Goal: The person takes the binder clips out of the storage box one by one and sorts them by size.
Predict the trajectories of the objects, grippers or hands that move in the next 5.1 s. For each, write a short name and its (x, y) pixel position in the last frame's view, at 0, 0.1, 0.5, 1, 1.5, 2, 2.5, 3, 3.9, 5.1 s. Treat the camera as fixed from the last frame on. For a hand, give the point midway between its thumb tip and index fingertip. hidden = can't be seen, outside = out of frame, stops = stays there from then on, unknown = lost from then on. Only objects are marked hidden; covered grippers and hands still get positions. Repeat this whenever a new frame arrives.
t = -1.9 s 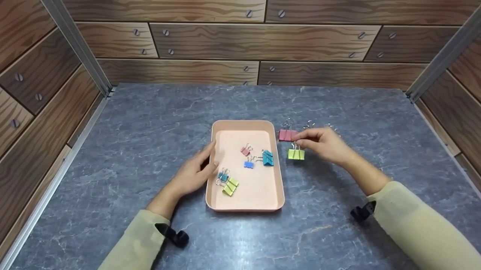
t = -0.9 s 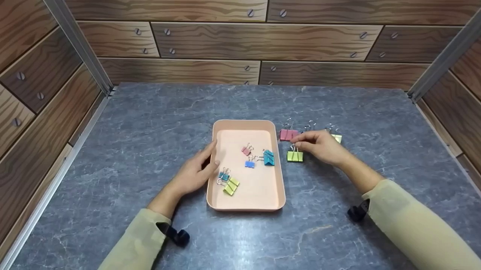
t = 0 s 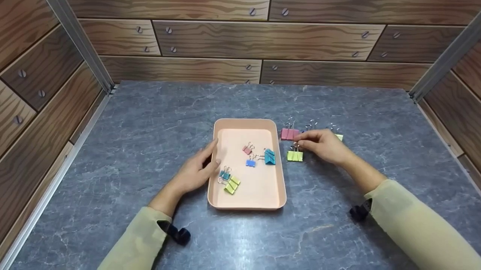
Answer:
medium yellow-green binder clip: (232, 185) (232, 185) (232, 185) (232, 185) (232, 185) (232, 185) (232, 185) (233, 189) (236, 186) (295, 154)
right hand: (302, 145) (303, 143) (301, 135) (267, 148) (240, 167) (235, 173) (234, 177) (233, 180) (235, 177) (297, 144)

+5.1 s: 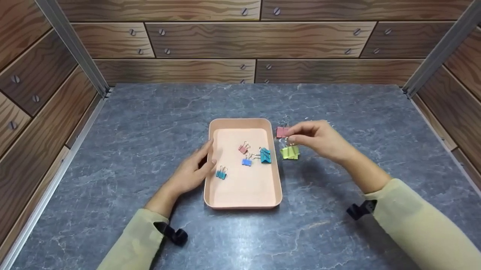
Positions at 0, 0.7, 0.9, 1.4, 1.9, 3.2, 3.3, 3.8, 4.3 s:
medium yellow-green binder clip: (290, 152) (310, 150) (312, 151) (314, 152) (315, 154) (313, 155) stops
right hand: (292, 142) (314, 141) (316, 141) (318, 143) (319, 145) (320, 145) (321, 145) (327, 136) (298, 135)

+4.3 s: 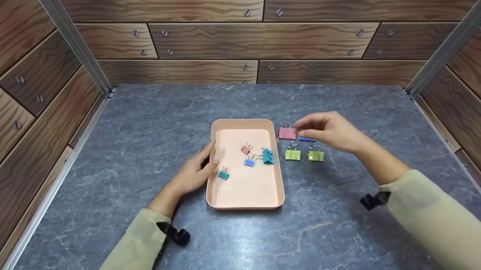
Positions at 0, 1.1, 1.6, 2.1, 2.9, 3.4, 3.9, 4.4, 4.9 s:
medium teal binder clip: (268, 156) (268, 156) (268, 156) (268, 156) (266, 159) (263, 157) (262, 154) (268, 142) (298, 139)
right hand: (301, 135) (266, 150) (266, 154) (267, 156) (266, 155) (264, 153) (265, 149) (273, 137) (302, 132)

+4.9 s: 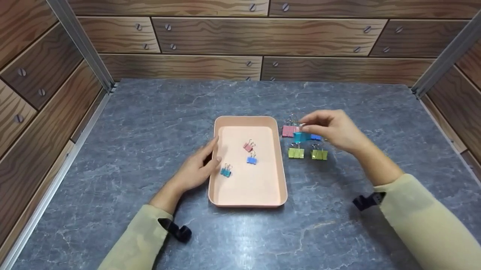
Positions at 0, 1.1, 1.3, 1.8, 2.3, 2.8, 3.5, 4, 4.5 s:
medium teal binder clip: (302, 137) (342, 150) (342, 153) (343, 156) stops
right hand: (306, 130) (346, 142) (346, 144) (346, 147) (345, 147) (346, 147) (356, 139) (345, 127) (289, 141)

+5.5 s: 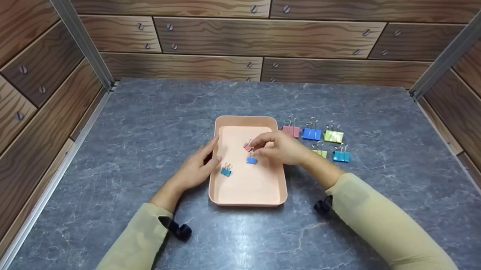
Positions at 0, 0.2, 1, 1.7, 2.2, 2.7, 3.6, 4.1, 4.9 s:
small blue binder clip: (252, 160) (252, 160) (251, 161) (251, 160) (255, 152) (277, 147) (297, 168) (298, 171) (297, 173)
right hand: (259, 153) (260, 156) (258, 161) (259, 158) (263, 150) (284, 143) (302, 164) (301, 168) (301, 169)

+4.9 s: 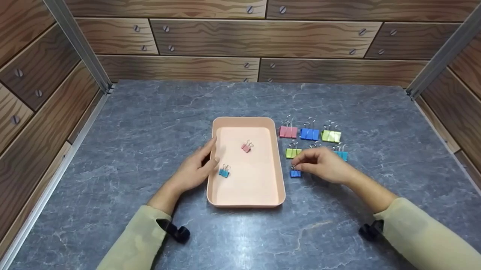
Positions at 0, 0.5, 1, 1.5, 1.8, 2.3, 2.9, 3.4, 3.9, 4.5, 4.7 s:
right hand: (299, 169) (299, 170) (300, 169) (298, 154) (279, 146) (260, 140) (256, 144) (254, 148) stops

